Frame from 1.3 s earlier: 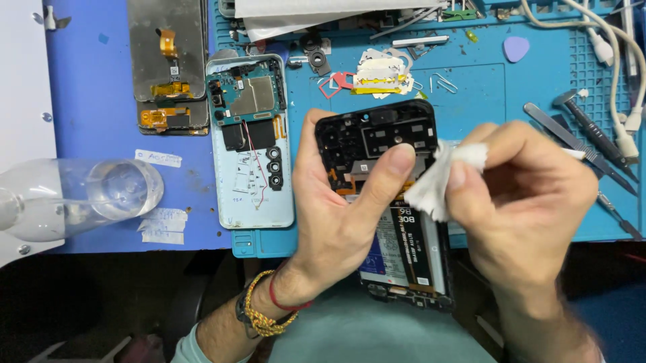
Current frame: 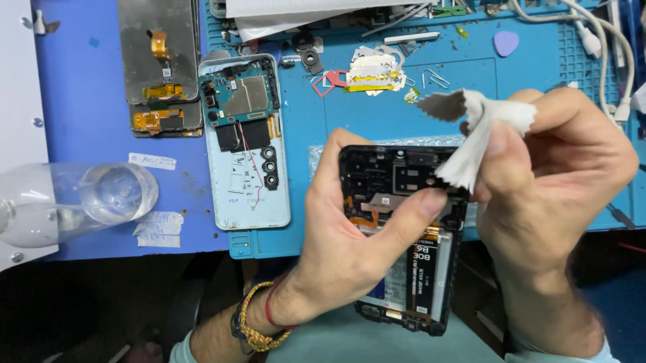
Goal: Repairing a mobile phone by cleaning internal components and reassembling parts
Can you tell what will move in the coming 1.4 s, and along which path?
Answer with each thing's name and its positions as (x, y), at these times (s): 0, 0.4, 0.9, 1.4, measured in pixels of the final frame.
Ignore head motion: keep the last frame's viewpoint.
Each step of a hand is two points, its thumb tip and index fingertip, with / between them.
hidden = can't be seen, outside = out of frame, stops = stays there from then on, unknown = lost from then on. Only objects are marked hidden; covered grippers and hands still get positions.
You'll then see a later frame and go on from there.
black phone frame with battery: (401, 234) (382, 223) (384, 208) (388, 206)
white cleaning cloth: (476, 133) (461, 178) (465, 168) (464, 166)
left hand: (431, 193)/(381, 175) (400, 165)/(373, 152) (412, 171)/(364, 159) (423, 181)/(371, 160)
right hand: (502, 124)/(512, 142) (470, 173)/(480, 171) (461, 174)/(480, 162) (463, 168)/(469, 158)

